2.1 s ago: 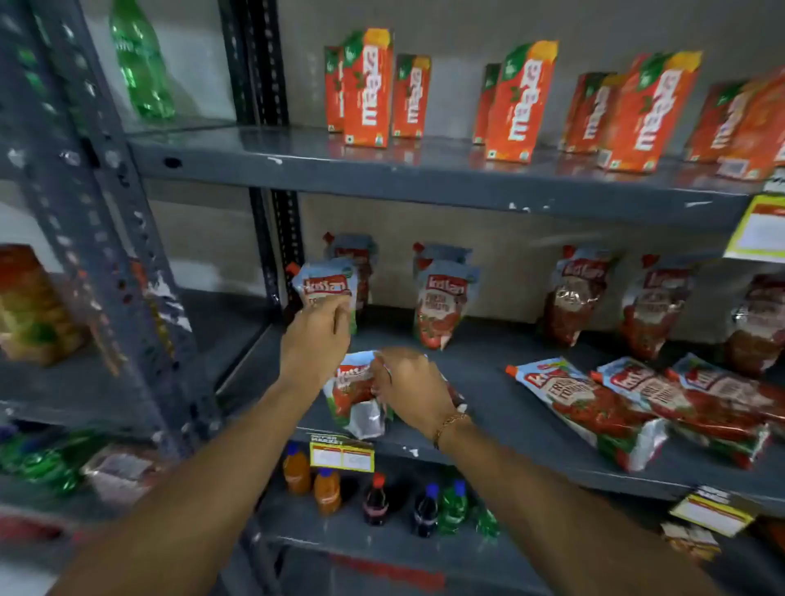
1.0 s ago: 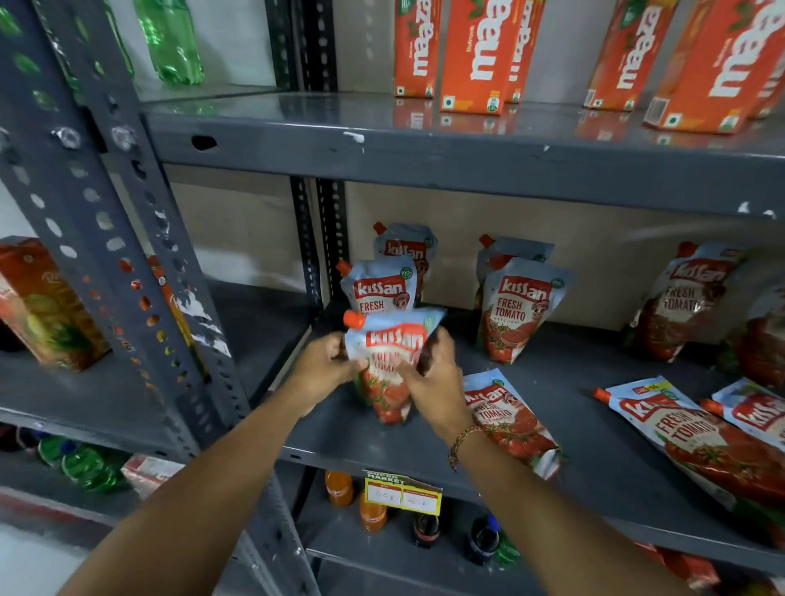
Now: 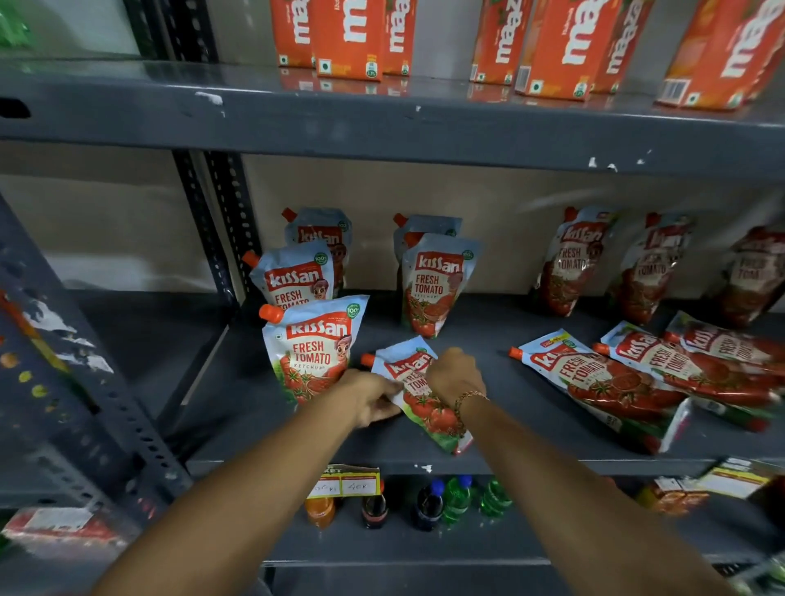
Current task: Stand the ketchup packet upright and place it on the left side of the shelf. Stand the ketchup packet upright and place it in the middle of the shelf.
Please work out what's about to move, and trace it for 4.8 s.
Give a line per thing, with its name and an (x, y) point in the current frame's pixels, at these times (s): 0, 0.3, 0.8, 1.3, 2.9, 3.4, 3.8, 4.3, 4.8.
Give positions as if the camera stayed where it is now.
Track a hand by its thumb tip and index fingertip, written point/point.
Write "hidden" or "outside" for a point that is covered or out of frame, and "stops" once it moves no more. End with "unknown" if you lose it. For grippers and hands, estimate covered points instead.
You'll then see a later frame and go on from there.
small Kissan ketchup pouch: (421, 391) (425, 321) (413, 335) (407, 344) stops
large Kissan ketchup pouch: (601, 388) (601, 388) (601, 388) (596, 389) (604, 329) stops
large Kissan ketchup pouch: (687, 374) (687, 374) (687, 374) (687, 374) (701, 372) (750, 303) (725, 322) (749, 324) (749, 324)
large Kissan ketchup pouch: (734, 349) (734, 349) (734, 349) (734, 349) (734, 349) (734, 349) (738, 354) (706, 361) (746, 332)
left hand: (405, 389)/(407, 384) (396, 318)/(389, 309) (444, 368)/(455, 377) (598, 375)/(610, 377) (671, 373)/(640, 368) (691, 307)/(674, 295) (687, 373)/(656, 386) (770, 373)/(744, 365) (781, 354)/(767, 333)
right hand: (442, 366)/(445, 365) (450, 310)/(450, 302) (472, 341)/(461, 317) (614, 353)/(614, 348) (694, 347)/(694, 343) (742, 313)/(730, 327) (736, 343)/(722, 338) outside outside

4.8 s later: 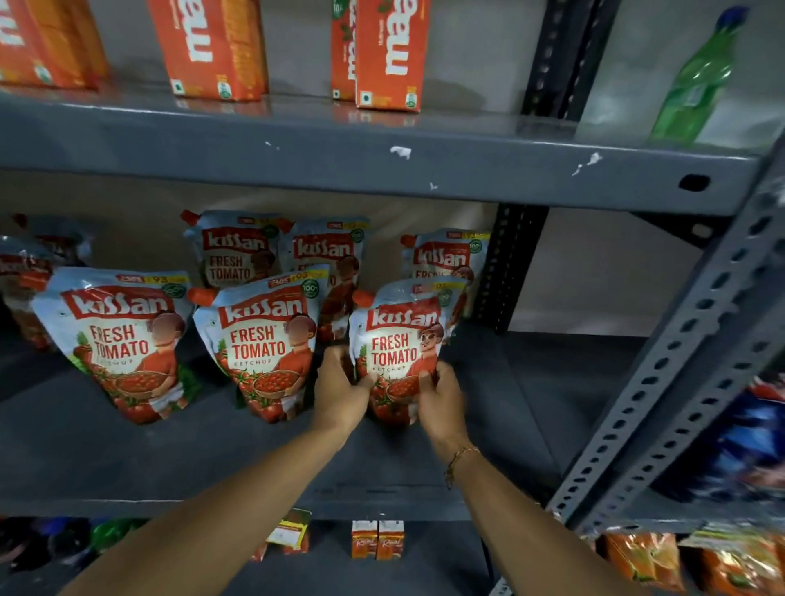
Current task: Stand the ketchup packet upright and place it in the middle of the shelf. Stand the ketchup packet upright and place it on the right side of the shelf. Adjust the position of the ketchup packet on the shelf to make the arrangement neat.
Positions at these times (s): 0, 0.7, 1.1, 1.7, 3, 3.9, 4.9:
large Kissan ketchup pouch: (263, 345) (263, 345) (263, 345) (263, 345) (314, 348) (326, 347) (358, 354)
large Kissan ketchup pouch: (399, 351) (441, 345) (458, 347) stops
left hand: (374, 375)/(357, 352) (415, 301)/(417, 301) (439, 302)/(442, 299) (257, 360)/(261, 374) (269, 302)/(272, 318) (249, 313)/(265, 313) (81, 291)/(93, 306)
right hand: (420, 368)/(418, 363) (494, 307)/(486, 300) (517, 314)/(503, 309) (368, 347)/(361, 343) (364, 318)/(351, 311) (376, 332)/(378, 334) (199, 308)/(184, 301)

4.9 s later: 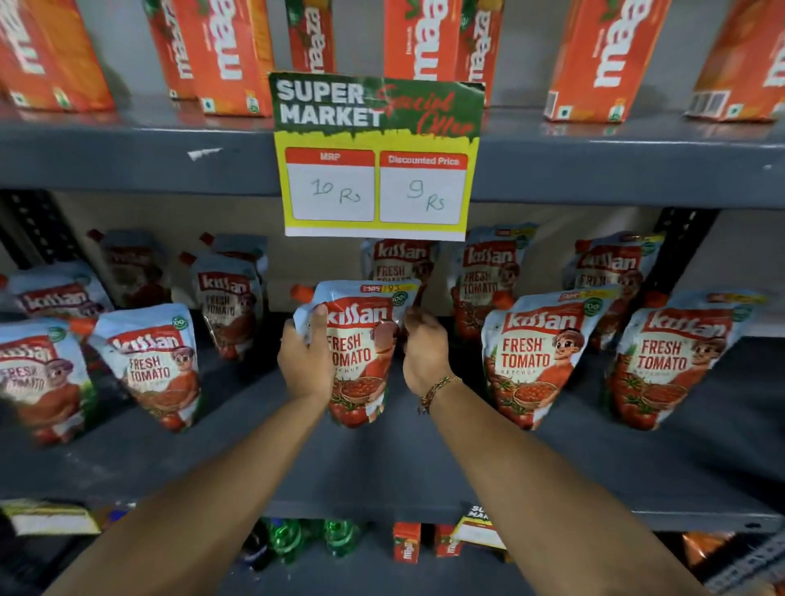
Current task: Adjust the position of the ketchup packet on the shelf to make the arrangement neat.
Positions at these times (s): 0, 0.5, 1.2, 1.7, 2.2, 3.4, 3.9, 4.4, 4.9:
small Kissan ketchup pouch: (39, 380) (39, 380) (39, 380) (39, 380) (39, 380) (39, 380) (59, 377) (43, 378) (44, 376)
small Kissan ketchup pouch: (153, 365) (153, 365) (153, 365) (153, 365) (171, 363) (203, 361) (193, 360) stops
large Kissan ketchup pouch: (356, 351) (390, 346) (398, 350) stops
left hand: (320, 305)/(321, 319) (350, 298)/(351, 305) (355, 306)/(364, 322) (274, 369)/(291, 373) (112, 362)/(125, 376) (137, 325)/(165, 346) (32, 405)/(41, 443) outside outside
right hand: (405, 319)/(396, 312) (445, 329)/(437, 323) (446, 315)/(434, 328) (428, 380)/(406, 386) (202, 350)/(199, 345) (226, 348)/(242, 348) (54, 375)/(81, 371) (36, 374)/(58, 361) (35, 370)/(53, 361)

